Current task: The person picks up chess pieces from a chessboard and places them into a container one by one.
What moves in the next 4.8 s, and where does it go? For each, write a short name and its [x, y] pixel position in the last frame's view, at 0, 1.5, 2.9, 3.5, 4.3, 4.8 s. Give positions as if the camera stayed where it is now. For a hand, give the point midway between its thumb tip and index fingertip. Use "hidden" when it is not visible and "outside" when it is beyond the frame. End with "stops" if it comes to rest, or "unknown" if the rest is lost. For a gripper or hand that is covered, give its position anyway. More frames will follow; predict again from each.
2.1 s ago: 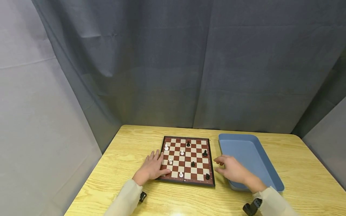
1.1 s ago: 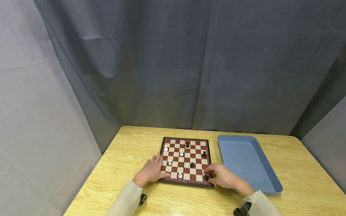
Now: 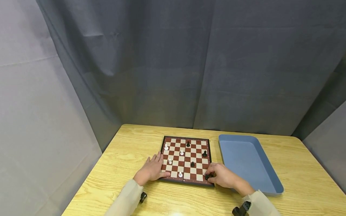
black chess piece: [207, 176] [216, 163] [228, 147] [230, 149] [225, 153] [225, 153]
right hand: [209, 176] [219, 163] [231, 149] [233, 150] [231, 146] [221, 143]

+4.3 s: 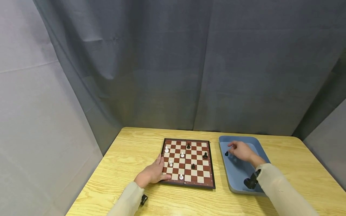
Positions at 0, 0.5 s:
right hand: [232, 148] [222, 144]

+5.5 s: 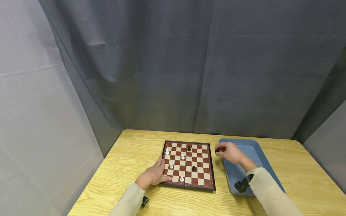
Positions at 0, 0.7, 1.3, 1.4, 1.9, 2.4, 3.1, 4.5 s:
black chess piece: [218, 150] [231, 147] [236, 149] [236, 150] [237, 153] [233, 158] [228, 158] [228, 158]
right hand: [219, 150] [231, 148] [236, 150] [236, 150] [237, 153] [239, 154] [226, 150] [200, 166]

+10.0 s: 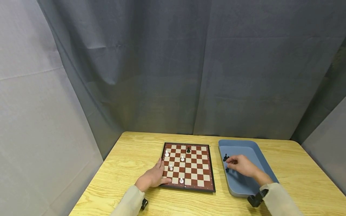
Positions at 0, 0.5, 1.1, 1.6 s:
right hand: [229, 162] [229, 161] [219, 154] [211, 153]

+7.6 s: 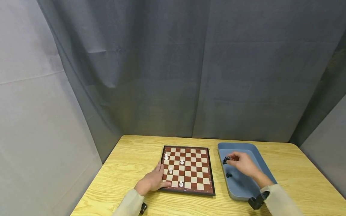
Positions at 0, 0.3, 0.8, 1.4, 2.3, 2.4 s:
black chess piece: [228, 158] [233, 160] [238, 162] [241, 165] [237, 170] [237, 170]
right hand: [230, 158] [234, 160] [238, 162] [242, 167] [237, 163] [235, 162]

